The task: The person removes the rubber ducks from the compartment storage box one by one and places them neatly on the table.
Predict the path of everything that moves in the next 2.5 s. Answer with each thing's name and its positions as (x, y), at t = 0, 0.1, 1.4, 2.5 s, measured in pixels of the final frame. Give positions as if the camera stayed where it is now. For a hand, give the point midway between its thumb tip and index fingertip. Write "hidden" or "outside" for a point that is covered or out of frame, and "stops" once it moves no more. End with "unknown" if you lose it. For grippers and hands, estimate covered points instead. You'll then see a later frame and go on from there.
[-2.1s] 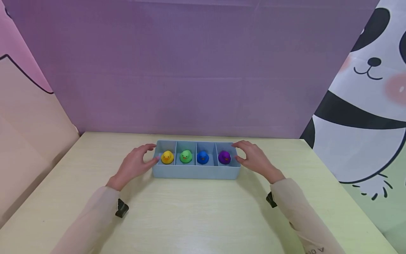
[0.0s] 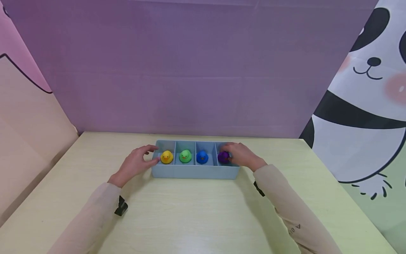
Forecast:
purple rubber duck: (224, 157) (224, 157) (224, 156) (230, 145)
right hand: (232, 155) (232, 155) (232, 154) (237, 145)

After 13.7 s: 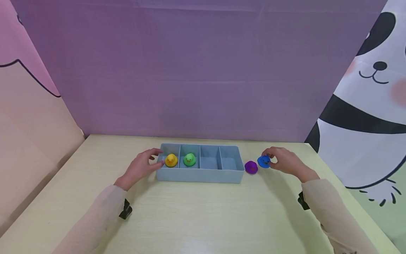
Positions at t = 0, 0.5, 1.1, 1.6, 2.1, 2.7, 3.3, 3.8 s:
blue rubber duck: (264, 162) (266, 167) stops
right hand: (271, 160) (273, 166) (272, 167) (272, 167) (273, 166) (268, 159) (257, 156) (246, 154)

